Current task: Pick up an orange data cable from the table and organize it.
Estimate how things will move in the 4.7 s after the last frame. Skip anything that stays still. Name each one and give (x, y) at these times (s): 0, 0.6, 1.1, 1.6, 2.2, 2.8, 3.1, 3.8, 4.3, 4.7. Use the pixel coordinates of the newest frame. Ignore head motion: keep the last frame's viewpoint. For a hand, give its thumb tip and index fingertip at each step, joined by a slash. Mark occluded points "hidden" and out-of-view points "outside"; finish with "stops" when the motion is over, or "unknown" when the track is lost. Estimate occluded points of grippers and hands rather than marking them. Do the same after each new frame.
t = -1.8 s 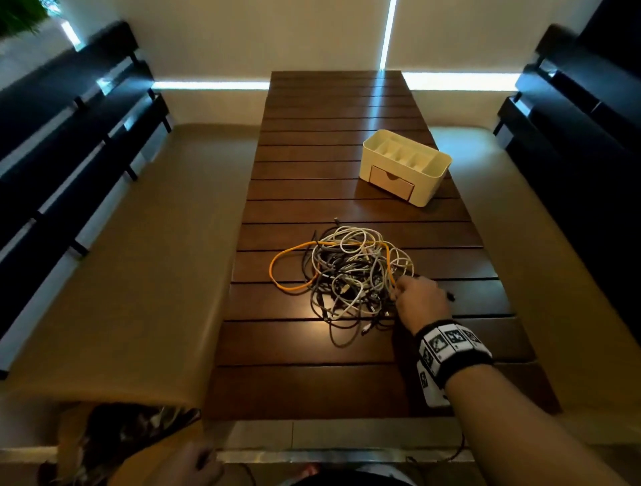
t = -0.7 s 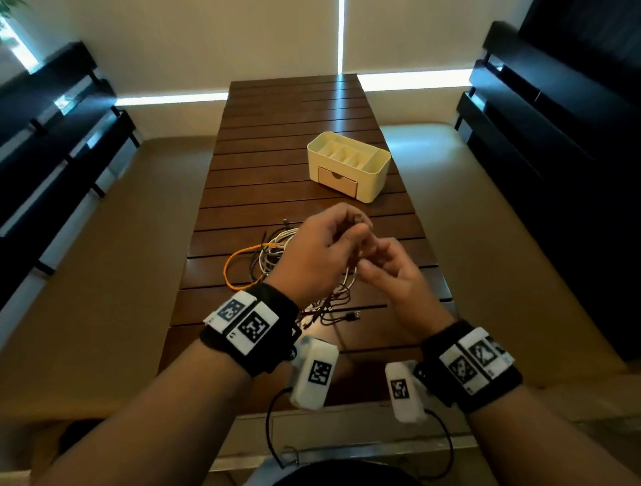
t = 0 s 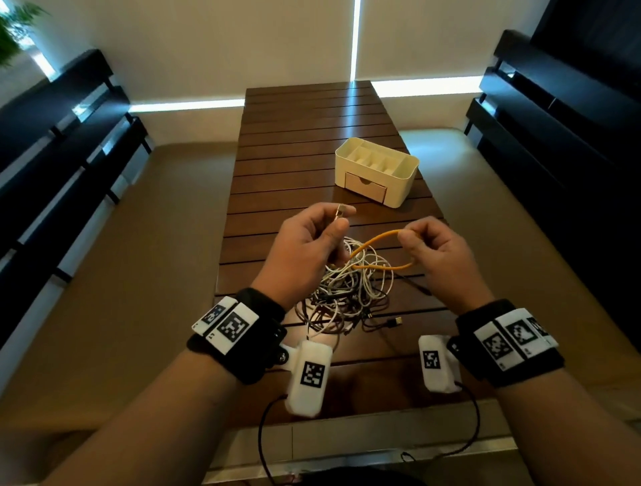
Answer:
orange data cable: (386, 235) (373, 231) (347, 238) (359, 216) (327, 197) (341, 229) (312, 216) (316, 181) (258, 358) (354, 231)
left hand: (340, 222)/(354, 212) (368, 236)/(375, 218) (295, 244)/(299, 255) (341, 196)/(344, 225) (328, 213)/(323, 201) (336, 207)/(335, 216) (275, 238)/(276, 241) (300, 198)/(302, 228) (339, 211)/(338, 212) (337, 243)/(341, 251)
right hand: (401, 234)/(400, 241) (361, 233)/(357, 229) (396, 222)/(393, 243) (349, 237)/(349, 250) (326, 201)/(329, 206) (342, 261)/(339, 265) (361, 224)/(353, 223) (353, 217)/(352, 223) (336, 214)/(331, 214) (376, 217)/(369, 216)

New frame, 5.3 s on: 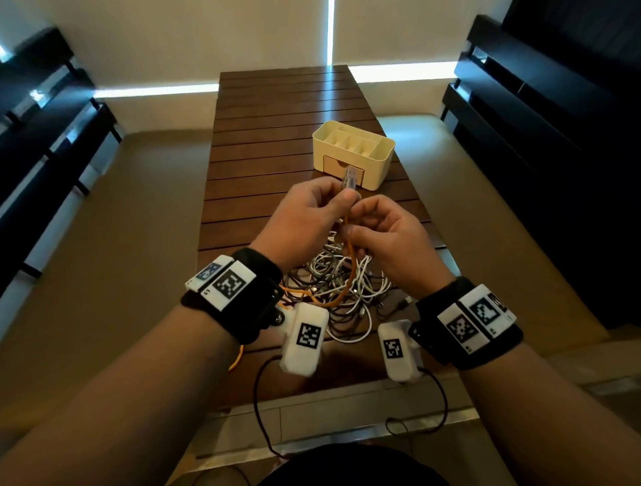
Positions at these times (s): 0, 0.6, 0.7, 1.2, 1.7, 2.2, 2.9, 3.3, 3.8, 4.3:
orange data cable: (349, 281) (355, 275) (357, 273) (396, 274) (357, 305) (361, 299) (317, 209) (317, 288) (265, 303) (329, 338)
left hand: (347, 189)/(356, 204) (322, 181)/(327, 200) (337, 194)/(341, 211) (270, 168)/(275, 183) (334, 215)/(338, 222) (306, 219)/(304, 227) (262, 175)/(265, 177) (302, 178)/(302, 190) (335, 223)/(345, 232) (331, 213)/(340, 221)
right hand: (345, 231)/(351, 217) (351, 212)/(350, 207) (347, 204)/(348, 199) (383, 203)/(375, 211) (327, 225)/(334, 233) (345, 221)/(345, 232) (349, 215)/(350, 233) (339, 206)/(341, 222) (340, 231)/(337, 254) (332, 299)/(339, 305)

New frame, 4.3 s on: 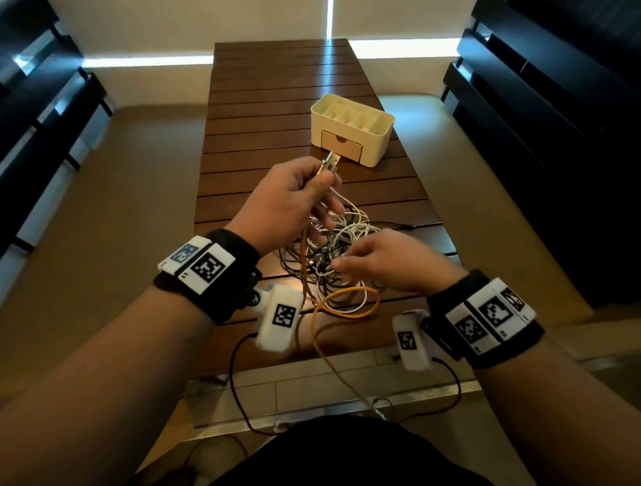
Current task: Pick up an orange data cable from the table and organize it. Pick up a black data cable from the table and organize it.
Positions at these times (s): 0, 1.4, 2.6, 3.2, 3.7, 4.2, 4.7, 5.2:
orange data cable: (325, 299) (331, 306) (339, 283) (335, 278) (338, 275) (332, 273) (307, 282) (305, 284)
black data cable: hidden (367, 271) (346, 216) (333, 196) (333, 185) (322, 176) (335, 205) (332, 180)
left hand: (330, 175)/(338, 185) (329, 206)/(345, 206) (331, 196)/(344, 187) (332, 203)/(338, 192) (333, 188)/(344, 178) (328, 180)/(337, 177) (295, 159)/(304, 165) (333, 185)/(328, 194)
right hand: (330, 263)/(336, 271) (370, 276)/(370, 273) (344, 202)/(339, 203) (329, 207)/(331, 208) (332, 200)/(327, 196) (323, 210)/(323, 206) (343, 207)/(350, 224) (338, 186)/(345, 192)

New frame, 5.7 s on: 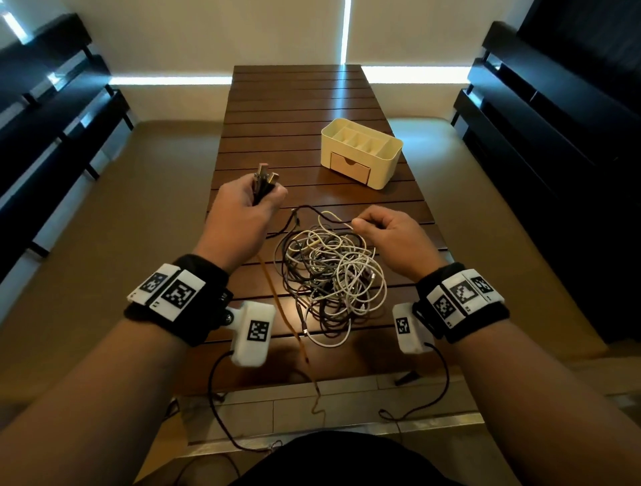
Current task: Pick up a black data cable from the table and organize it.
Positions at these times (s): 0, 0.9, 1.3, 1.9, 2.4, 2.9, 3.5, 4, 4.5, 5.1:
orange data cable: (283, 313) (290, 318) (285, 319) (289, 319) (288, 327) (294, 332) (290, 327) (277, 324) (259, 328) (257, 321)
black data cable: (302, 208) (321, 243) (296, 285) (296, 289) (307, 305) (315, 306) (310, 297) (296, 297) (273, 287) (271, 282)
tangled pile of white and black cables: (330, 273) (330, 273) (330, 273) (330, 273) (330, 273) (335, 273) (334, 267) (331, 260) (327, 258) (331, 251)
left hand: (283, 186)/(282, 200) (281, 200)/(314, 213) (271, 204)/(306, 214) (271, 207)/(287, 222) (281, 222)/(295, 238) (285, 230)/(298, 242) (274, 224)/(285, 238) (263, 227)/(275, 239) (241, 227)/(253, 239) (241, 223)/(253, 235)
right hand: (354, 219)/(354, 234) (326, 246)/(341, 224) (304, 284)/(301, 290) (303, 295)/(296, 297) (339, 267)/(337, 273) (351, 295)/(359, 285) (379, 251)/(378, 252) (323, 293)/(319, 285) (306, 304)/(308, 306) (323, 294)/(326, 288)

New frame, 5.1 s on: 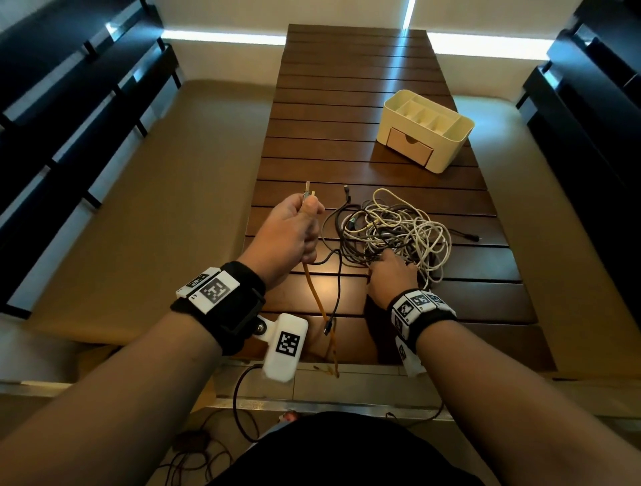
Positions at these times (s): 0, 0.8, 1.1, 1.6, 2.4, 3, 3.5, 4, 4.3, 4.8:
orange data cable: (319, 301) (344, 286) (346, 287) (366, 288) (365, 290) (366, 288) (367, 276) (365, 266) (351, 279) (348, 287)
black data cable: (337, 263) (372, 247) (350, 241) (378, 241) (382, 238) (380, 236) (375, 227) (374, 228) (360, 247) (358, 258)
black data cable: (379, 255) (450, 144) (416, 217) (401, 224) (397, 222) (393, 224) (378, 222) (376, 213) (389, 223) (422, 195)
tangled pile of white and black cables: (393, 235) (451, 221) (420, 273) (420, 273) (420, 273) (420, 273) (420, 273) (420, 273) (404, 275) (443, 285)
left hand: (312, 197)/(322, 211) (352, 184)/(363, 194) (346, 177)/(372, 191) (386, 195)/(402, 202) (391, 193)/(406, 195) (389, 189)/(407, 193) (384, 159)/(404, 163) (376, 132)/(397, 139) (363, 151)/(377, 160) (398, 198)/(390, 205)
right hand: (373, 279)/(374, 273) (484, 74)/(477, 79) (408, 184)/(416, 179) (397, 206)/(407, 191) (404, 193)/(407, 191) (404, 186)/(401, 186) (372, 236)/(366, 222) (369, 226)/(368, 229) (388, 224)/(381, 229) (404, 189)/(405, 170)

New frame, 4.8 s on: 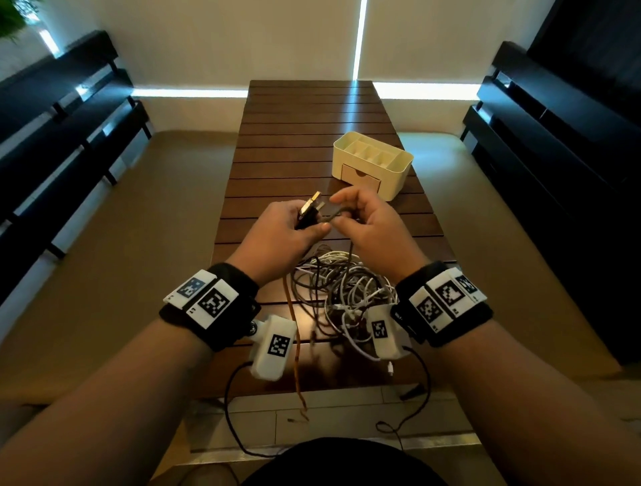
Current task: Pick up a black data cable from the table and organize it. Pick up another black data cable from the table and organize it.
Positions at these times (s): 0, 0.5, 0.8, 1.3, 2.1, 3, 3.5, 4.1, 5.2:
orange data cable: (291, 309) (293, 308) (268, 308) (285, 305) (267, 319) (280, 306) (275, 305) (299, 287) (287, 291)
black data cable: (298, 281) (298, 274) (288, 274) (293, 278) (285, 289) (282, 275) (284, 284) (285, 280) (274, 281)
black data cable: (349, 220) (335, 208) (327, 194) (324, 218) (331, 217) (327, 210) (323, 207) (344, 221) (344, 196)
tangled pile of white and black cables: (349, 293) (346, 291) (348, 242) (338, 271) (339, 280) (336, 281) (336, 286) (337, 294) (336, 292)
left hand: (329, 224)/(322, 231) (310, 200)/(301, 210) (289, 221)/(283, 232) (319, 214)/(319, 214) (297, 233)/(295, 244) (291, 200)/(292, 216) (305, 200)/(312, 200) (334, 186)/(329, 204) (312, 187)/(312, 201)
right hand: (334, 216)/(330, 200) (345, 229)/(337, 236) (360, 179)/(352, 178) (332, 221)/(320, 217) (350, 223)/(341, 227) (347, 233)/(349, 239) (336, 224)/(333, 220) (341, 256)/(343, 257) (347, 221)/(341, 228)

